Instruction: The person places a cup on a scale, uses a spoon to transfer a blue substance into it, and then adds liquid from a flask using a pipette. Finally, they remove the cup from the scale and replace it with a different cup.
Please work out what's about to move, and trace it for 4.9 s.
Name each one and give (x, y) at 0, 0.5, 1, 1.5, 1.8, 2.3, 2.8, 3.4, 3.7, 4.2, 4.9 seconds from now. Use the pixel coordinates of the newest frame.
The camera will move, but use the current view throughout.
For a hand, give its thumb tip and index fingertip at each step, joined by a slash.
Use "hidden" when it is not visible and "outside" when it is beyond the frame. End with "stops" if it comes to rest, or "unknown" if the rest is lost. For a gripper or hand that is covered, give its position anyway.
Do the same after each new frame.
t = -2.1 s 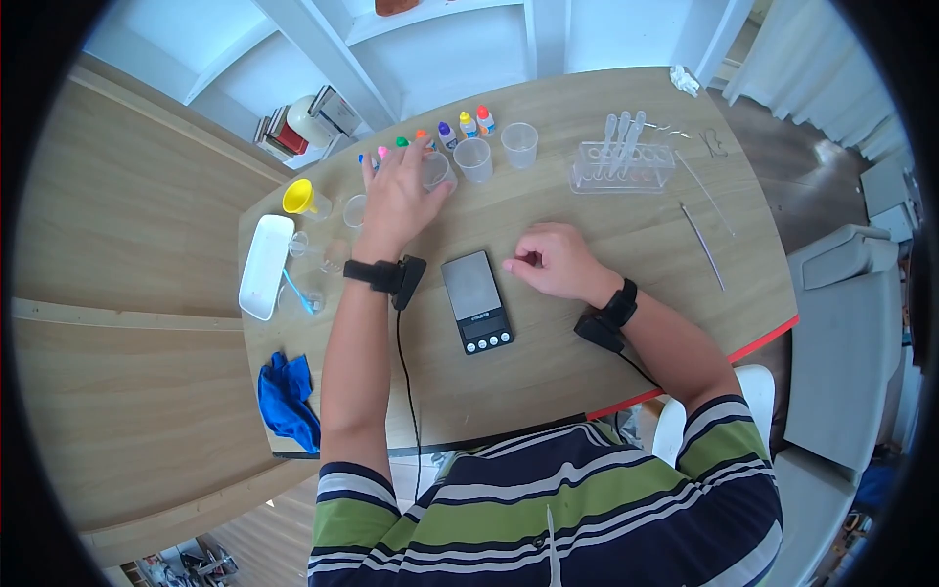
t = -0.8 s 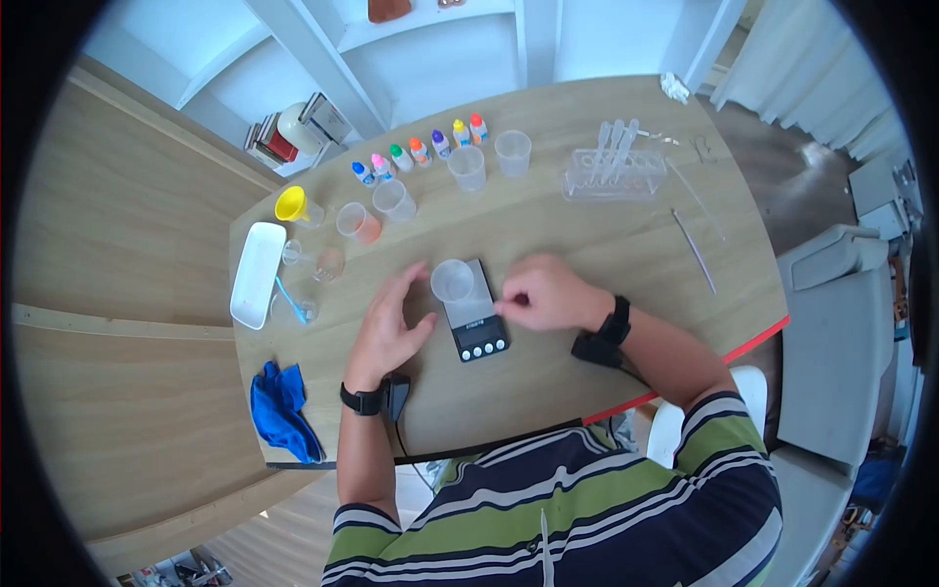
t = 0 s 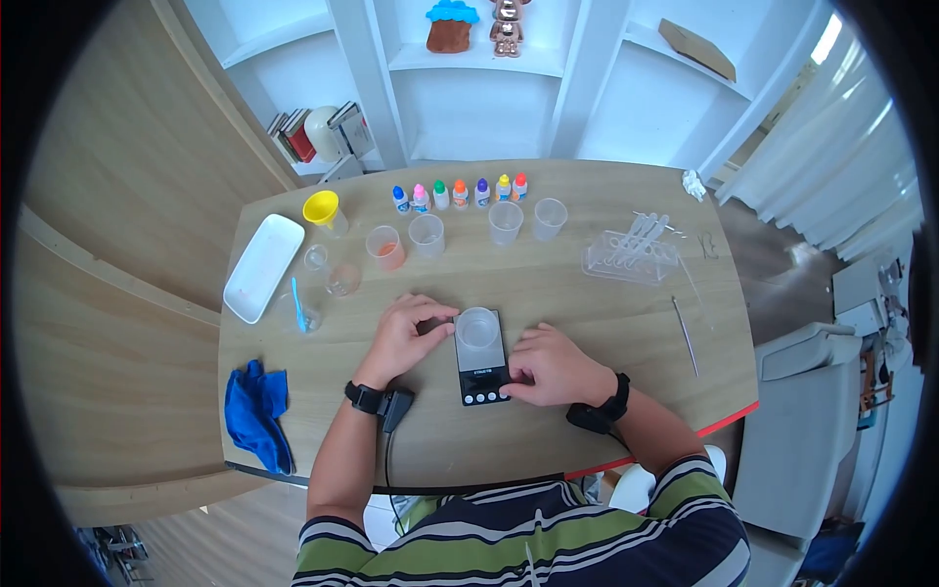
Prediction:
right hand: (507, 394)/(525, 383) (505, 394)/(524, 384) (506, 394)/(524, 383) (506, 393)/(524, 383) (506, 393)/(523, 382) (505, 394)/(523, 382) (506, 377)/(522, 371) (513, 335)/(524, 335) (511, 342)/(523, 339) (505, 360)/(523, 351) (505, 362)/(522, 353)

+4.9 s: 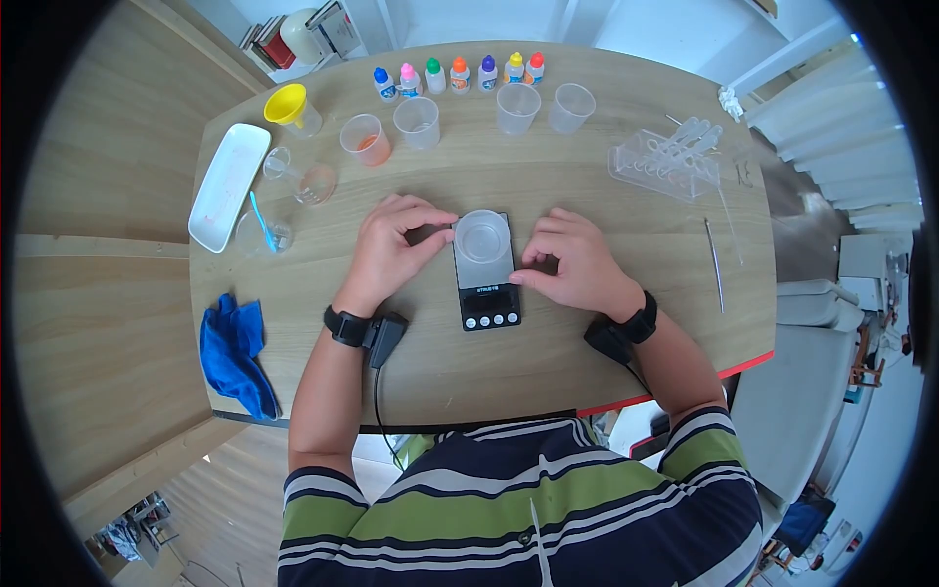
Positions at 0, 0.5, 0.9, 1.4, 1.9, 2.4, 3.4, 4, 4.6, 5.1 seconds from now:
clear plastic cup: (481, 238) (481, 238) (481, 238) (481, 238) (482, 226) (470, 112) hidden hidden (468, 113) (468, 113)
clear plastic cup: (516, 109) (516, 109) (516, 109) (516, 109) (516, 109) (516, 109) (517, 107) (513, 147) (487, 240) (485, 243)
left hand: (441, 237)/(451, 219) (442, 236)/(451, 219) (438, 237)/(450, 218) (460, 273)/(474, 190) (481, 249)/(488, 198) (473, 126)/(469, 83) (510, 124)/(516, 64) (518, 167)/(542, 98) (491, 264)/(511, 190) (498, 272)/(511, 192)

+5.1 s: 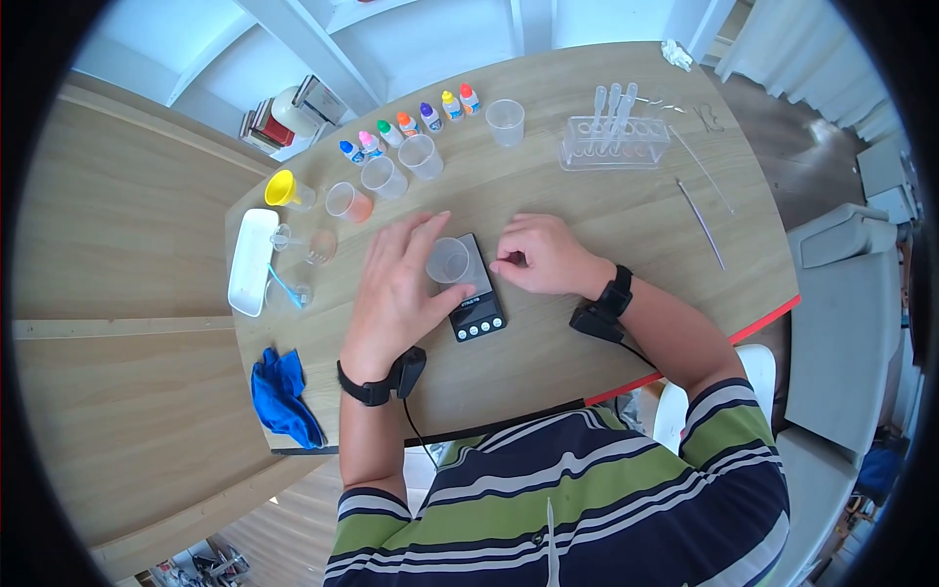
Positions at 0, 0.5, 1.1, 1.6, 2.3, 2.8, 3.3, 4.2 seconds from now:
left hand: (459, 284)/(444, 216) (416, 236)/(419, 238) (431, 252)/(430, 246) stops
right hand: (499, 266)/(513, 262) (497, 268)/(515, 267) (500, 320)/(519, 310) stops

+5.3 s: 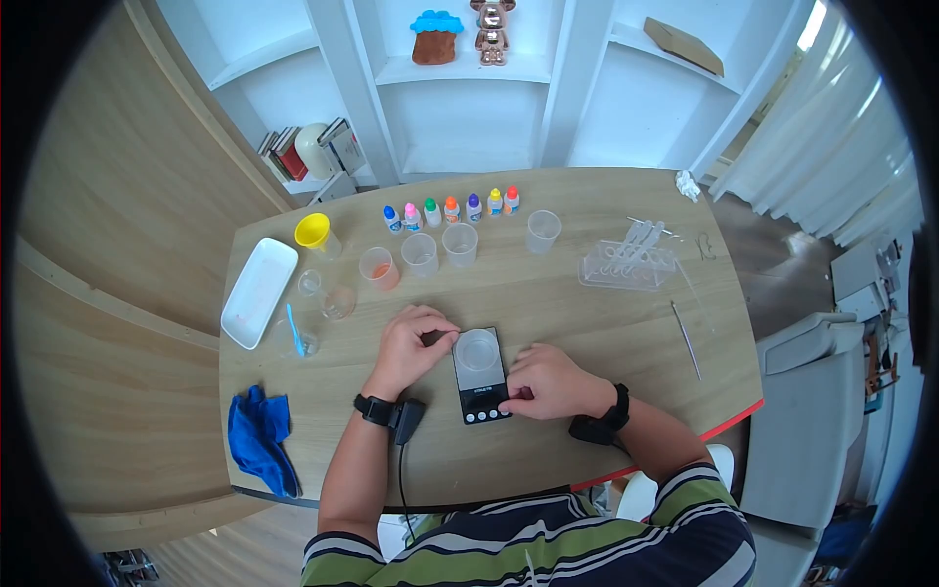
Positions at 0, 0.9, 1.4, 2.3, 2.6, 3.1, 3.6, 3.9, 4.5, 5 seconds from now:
clear plastic cup: (477, 352) (477, 352) (477, 352) (477, 352) (477, 352) (478, 350) (508, 259) (513, 235) stops
left hand: (451, 339)/(452, 330) (453, 338)/(454, 331) (452, 337)/(452, 331) (452, 337)/(453, 330) (441, 346)/(447, 316) (474, 379)/(477, 326) (500, 275)/(507, 235) (507, 251)/(506, 213) (502, 248)/(501, 196) (543, 250)/(553, 198)
right hand: (504, 409)/(525, 399) (505, 409)/(524, 400) (525, 336)/(537, 340) (517, 348)/(530, 348) stops

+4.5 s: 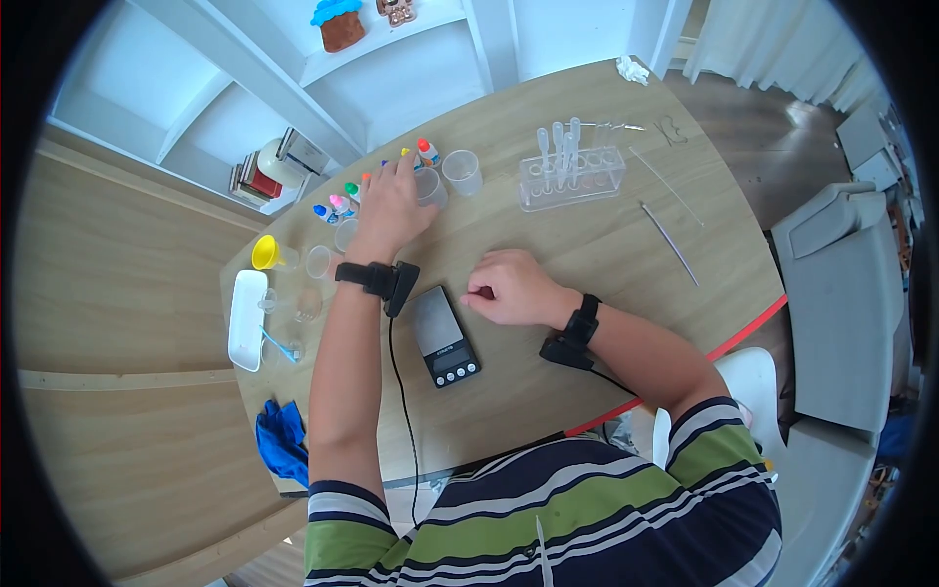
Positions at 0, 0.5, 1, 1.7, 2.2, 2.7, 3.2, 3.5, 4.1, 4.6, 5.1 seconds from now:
clear plastic cup: (462, 172) (464, 172) (440, 239) (418, 313) stops
left hand: (429, 203)/(410, 154) (468, 191)/(460, 135) (438, 261)/(442, 194) (421, 335)/(414, 275) (392, 298)/(394, 288) (400, 308)/(401, 302) stops
right hand: (468, 298)/(484, 296) (467, 300)/(485, 297) (468, 300)/(483, 296) (468, 298)/(481, 297) (470, 329)/(490, 325) (472, 368)/(488, 352) (472, 370)/(485, 354) (471, 369)/(486, 355) (473, 367)/(486, 353) (468, 356)/(483, 344) (463, 323)/(474, 319)

